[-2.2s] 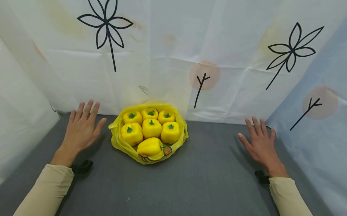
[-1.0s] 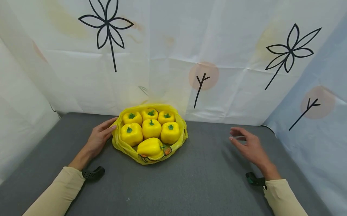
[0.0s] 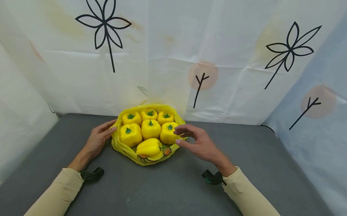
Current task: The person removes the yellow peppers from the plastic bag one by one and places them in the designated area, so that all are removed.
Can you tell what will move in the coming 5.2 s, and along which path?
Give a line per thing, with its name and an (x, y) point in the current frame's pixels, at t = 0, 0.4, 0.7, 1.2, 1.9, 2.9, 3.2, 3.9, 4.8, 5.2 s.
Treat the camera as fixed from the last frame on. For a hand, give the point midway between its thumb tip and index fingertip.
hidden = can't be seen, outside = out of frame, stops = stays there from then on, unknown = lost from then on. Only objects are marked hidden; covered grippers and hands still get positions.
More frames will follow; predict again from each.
yellow bell pepper: (149, 148) (149, 148) (149, 148) (149, 147) (156, 139) (203, 117) (202, 121) (202, 123) (199, 124) (199, 124)
right hand: (175, 137) (157, 142) (153, 145) (151, 147) (160, 138) (207, 115) (206, 119) (205, 122) (202, 124) (201, 124)

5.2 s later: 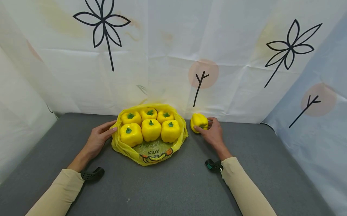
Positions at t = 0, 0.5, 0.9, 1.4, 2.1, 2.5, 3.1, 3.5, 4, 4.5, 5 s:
right hand: (201, 123) (202, 123) (201, 123) (206, 122) (198, 116) (190, 118) (174, 117) (168, 121) (169, 125) (169, 129) (172, 125)

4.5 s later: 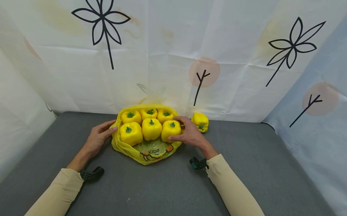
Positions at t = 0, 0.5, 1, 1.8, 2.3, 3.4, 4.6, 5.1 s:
yellow bell pepper: (171, 131) (174, 127) (188, 114) (207, 113) (218, 112) (219, 123) stops
right hand: (170, 128) (173, 124) (189, 114) (210, 112) (223, 111) (223, 123) stops

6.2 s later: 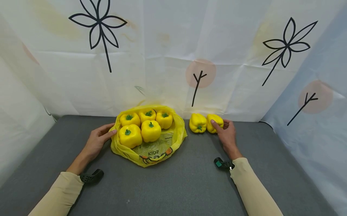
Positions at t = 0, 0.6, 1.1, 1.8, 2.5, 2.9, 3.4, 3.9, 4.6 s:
right hand: (218, 121) (218, 121) (223, 117) (219, 113) (198, 115) (184, 118) (168, 124) (157, 125) (149, 128)

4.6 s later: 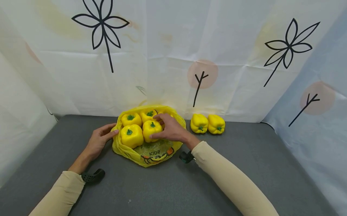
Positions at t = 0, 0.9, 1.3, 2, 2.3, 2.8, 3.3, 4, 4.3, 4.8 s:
yellow bell pepper: (152, 131) (154, 131) (161, 126) (183, 124) (188, 122) (199, 118) (211, 116) (226, 113) (232, 113) (236, 117)
right hand: (151, 128) (152, 129) (160, 124) (184, 122) (190, 121) (203, 117) (215, 113) (232, 110) (238, 111) (242, 117)

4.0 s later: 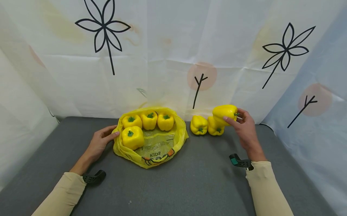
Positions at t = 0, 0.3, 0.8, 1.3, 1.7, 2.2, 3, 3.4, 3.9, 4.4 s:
yellow bell pepper: (225, 115) (232, 115) (235, 119) (235, 125) (233, 126) stops
right hand: (231, 112) (237, 113) (241, 118) (239, 124) stops

